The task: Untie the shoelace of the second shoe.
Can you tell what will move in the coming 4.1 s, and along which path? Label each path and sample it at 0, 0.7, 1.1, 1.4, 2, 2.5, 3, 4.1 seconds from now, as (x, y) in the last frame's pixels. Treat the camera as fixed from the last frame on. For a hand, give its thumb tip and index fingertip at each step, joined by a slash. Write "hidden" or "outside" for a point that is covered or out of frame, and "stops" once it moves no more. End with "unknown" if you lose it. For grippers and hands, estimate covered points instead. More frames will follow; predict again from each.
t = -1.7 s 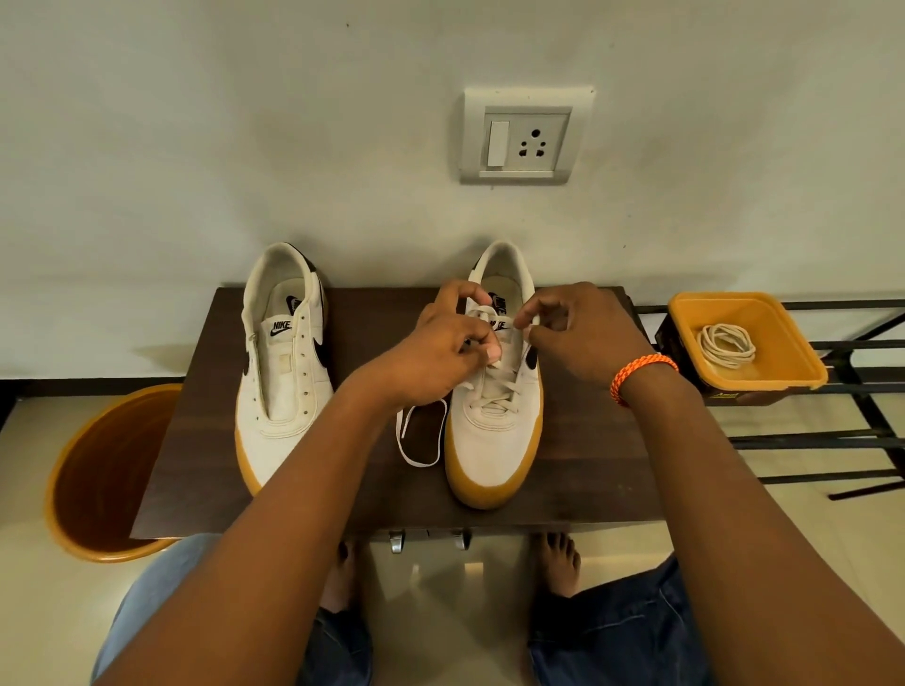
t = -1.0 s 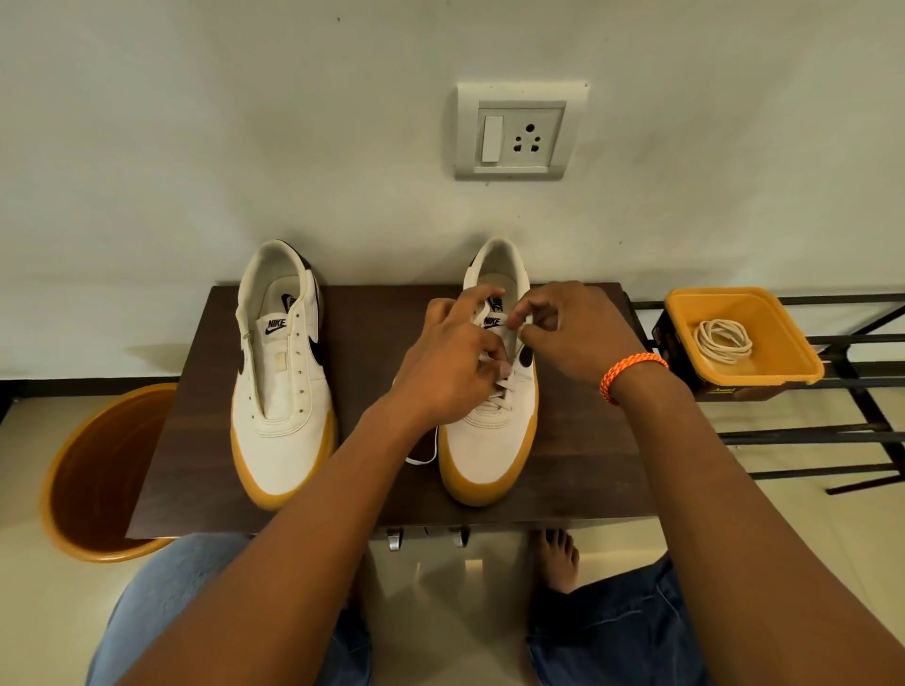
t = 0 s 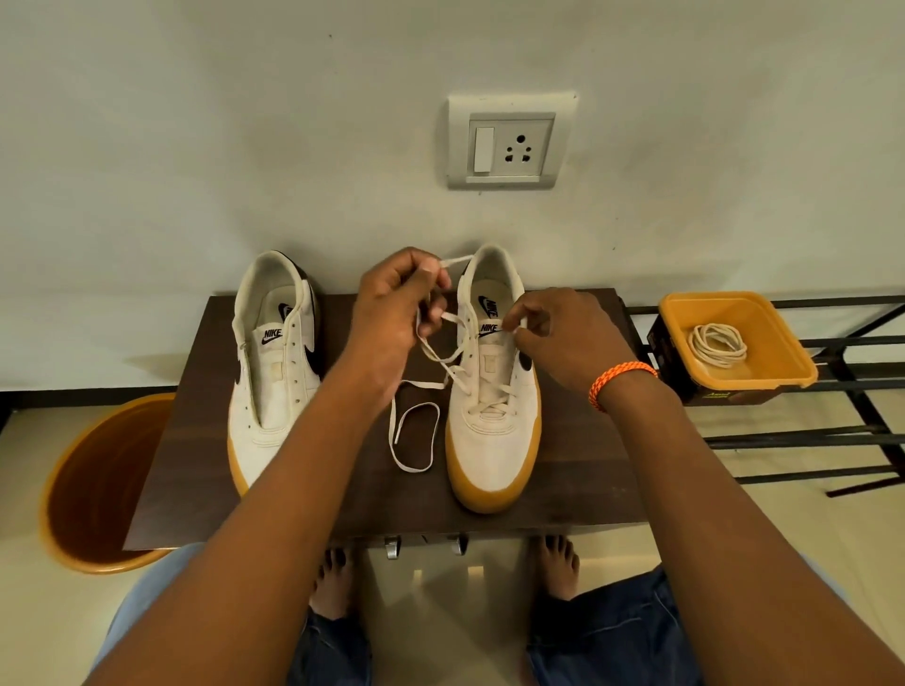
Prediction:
white shoelace: (452, 365) (419, 372) (501, 339) (502, 340) (492, 385) (481, 390) stops
left hand: (430, 268)/(444, 282) (394, 261)/(411, 273) (395, 319)/(410, 327) (405, 337)/(400, 330) (481, 341)/(455, 368) stops
right hand: (516, 329)/(505, 327) (452, 358)/(426, 340) (606, 229)/(574, 187) (655, 216)/(637, 189) (533, 339)/(523, 345) (486, 370)/(478, 378) (488, 360)/(480, 350) (510, 351)/(506, 350)

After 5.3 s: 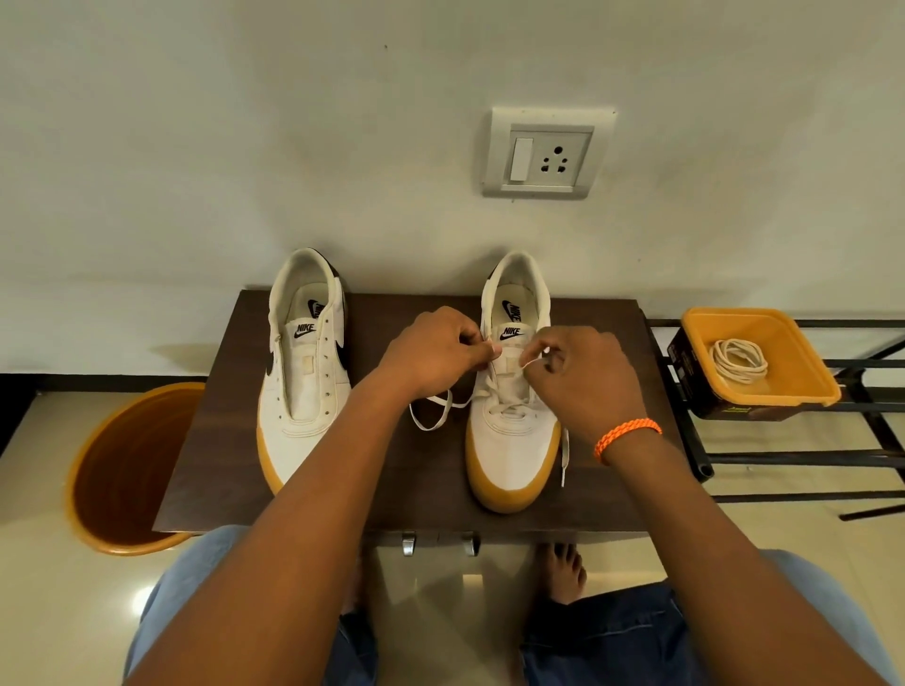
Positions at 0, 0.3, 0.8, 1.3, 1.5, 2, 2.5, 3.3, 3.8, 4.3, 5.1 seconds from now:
white shoelace: (503, 388) (497, 395) (476, 399) (495, 390) (492, 391) (518, 389) (519, 396) stops
left hand: (498, 345)/(480, 367) (498, 347)/(480, 367) (497, 347)/(477, 369) (500, 345)/(480, 368) (500, 344)/(480, 367) (497, 343)/(482, 364) (510, 344)/(488, 352) (504, 384)/(505, 390) (525, 386)/(530, 389) (531, 391)/(533, 390) (534, 389)/(530, 381)
right hand: (529, 363)/(526, 365) (518, 367)/(512, 377) (502, 371)/(498, 374) (518, 363)/(508, 357) (507, 368)/(504, 376) (598, 342)/(602, 367) (607, 363)/(621, 367) (538, 366)/(540, 358) (541, 366)/(529, 347) (540, 363)/(529, 347) (540, 359)/(536, 350)

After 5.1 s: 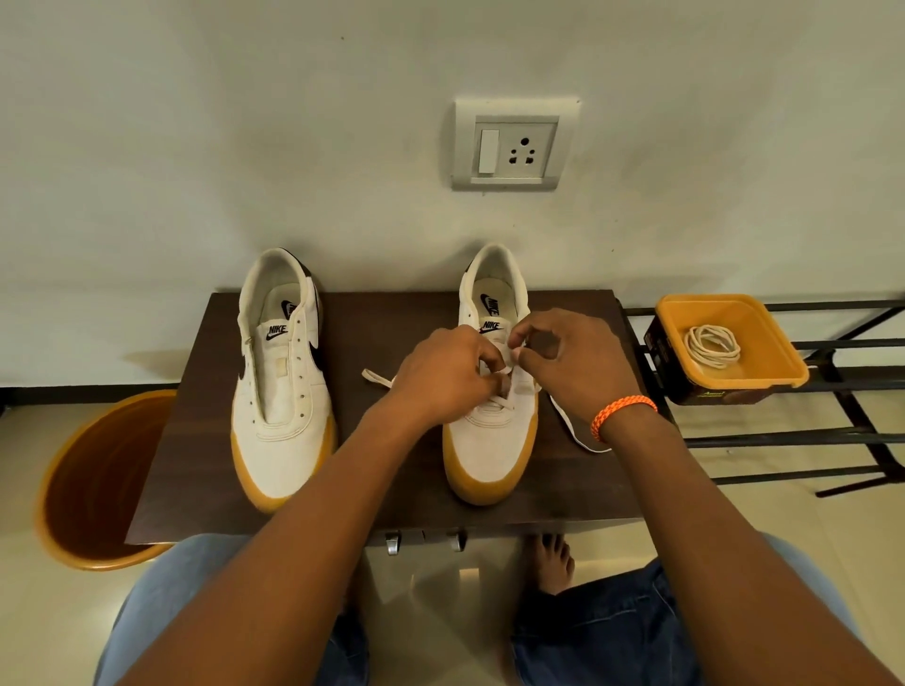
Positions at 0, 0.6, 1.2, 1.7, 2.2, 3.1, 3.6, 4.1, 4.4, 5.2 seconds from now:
left hand: (511, 381)/(507, 374) (491, 362)/(488, 385) (506, 388)/(510, 390) (520, 390)/(516, 385) (505, 367)/(510, 359) (516, 376)/(515, 373) (513, 395)/(511, 389) (511, 382)/(515, 359) (514, 392)/(510, 391) (500, 365)/(495, 370)

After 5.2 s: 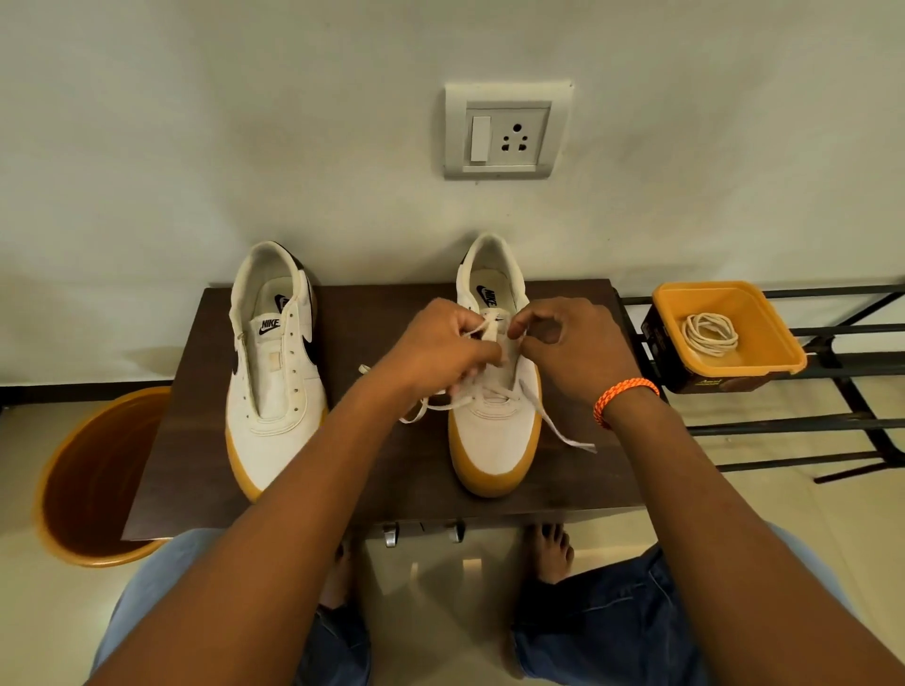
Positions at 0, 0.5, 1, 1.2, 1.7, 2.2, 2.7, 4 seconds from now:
white shoelace: (488, 385) (502, 369) (500, 359) (499, 360) (491, 352) (498, 361) (490, 364) (428, 384)
left hand: (495, 356)/(490, 361) (511, 377)/(506, 376) (512, 371)/(502, 380) (510, 371)/(503, 379) (504, 357)/(495, 366) (506, 369)/(487, 363) (502, 367)/(492, 370) (429, 333)/(426, 367)
right hand: (525, 342)/(512, 337) (521, 341)/(510, 337) (517, 339)/(511, 336) (522, 338)/(510, 335) (521, 341)/(509, 337) (521, 340)/(509, 337) (523, 341)/(514, 339) (501, 338)/(495, 322)

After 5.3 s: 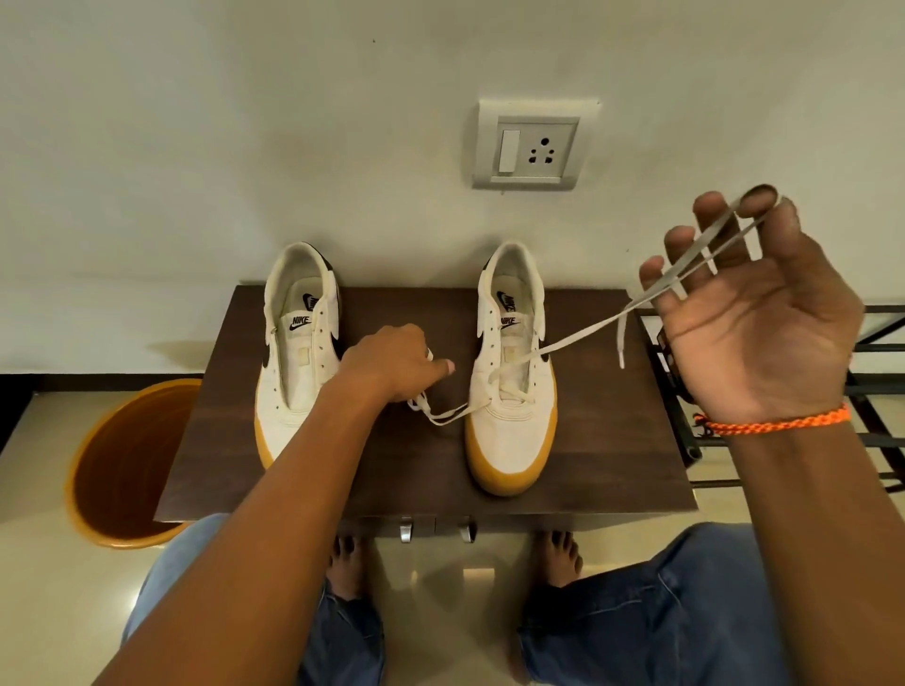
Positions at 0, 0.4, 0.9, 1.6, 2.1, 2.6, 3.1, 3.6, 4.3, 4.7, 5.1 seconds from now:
white shoelace: (552, 351) (527, 394) (491, 394) (504, 387) (496, 389) (495, 389) (494, 392) (499, 391) (492, 395) (506, 390) (489, 395)
left hand: (453, 360)/(419, 364) (498, 320)/(468, 347) (499, 345)/(471, 369) (498, 343)/(478, 366) (499, 343)/(478, 369) (499, 345)/(478, 369) (497, 344)/(479, 369) (498, 346)/(480, 368) (497, 344)/(475, 365) stops
right hand: (756, 217)/(746, 217) (595, 354)/(591, 363) (517, 374)/(505, 355) (525, 381)/(537, 389) (510, 377)/(514, 387) (505, 383)/(508, 392) (510, 387)/(509, 383) (515, 380)/(521, 390) (502, 378)/(502, 387) (544, 373)/(537, 383) (496, 379)/(492, 379)

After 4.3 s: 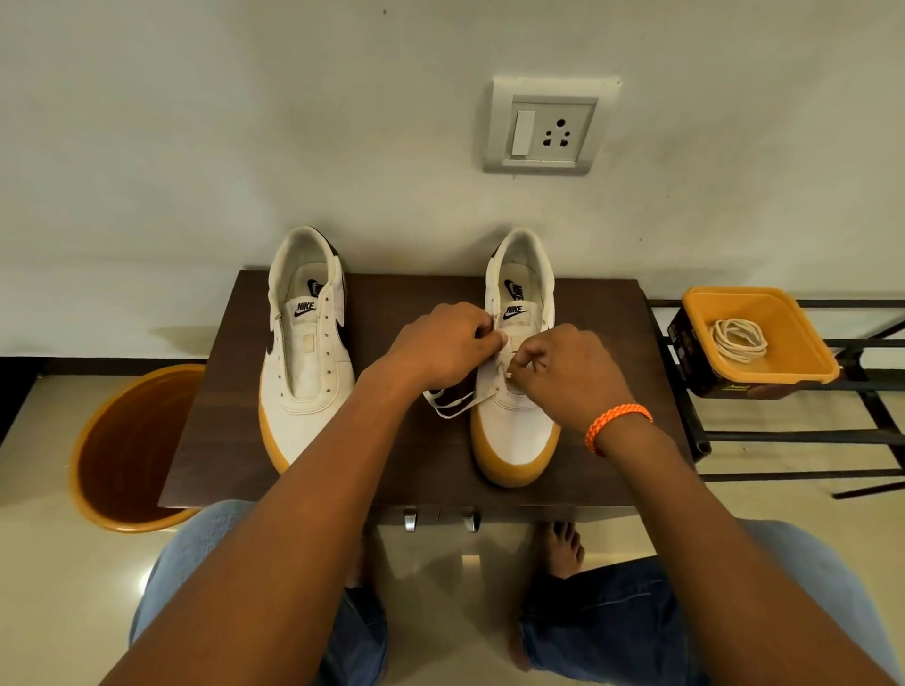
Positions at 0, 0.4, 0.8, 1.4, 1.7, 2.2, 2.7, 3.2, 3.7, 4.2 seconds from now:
white shoelace: (499, 385) (514, 380) (497, 385) (515, 385) (495, 384) (525, 386) (498, 382) (503, 378) (533, 382) (497, 385)
right hand: (510, 368)/(510, 377) (554, 363)/(547, 373) (505, 369)/(500, 369) (532, 367)/(514, 362) (501, 366)/(498, 370) (555, 374)/(552, 382) (503, 377)/(498, 346) (509, 367)/(520, 357) (597, 384)/(606, 394) (508, 380)/(498, 363)

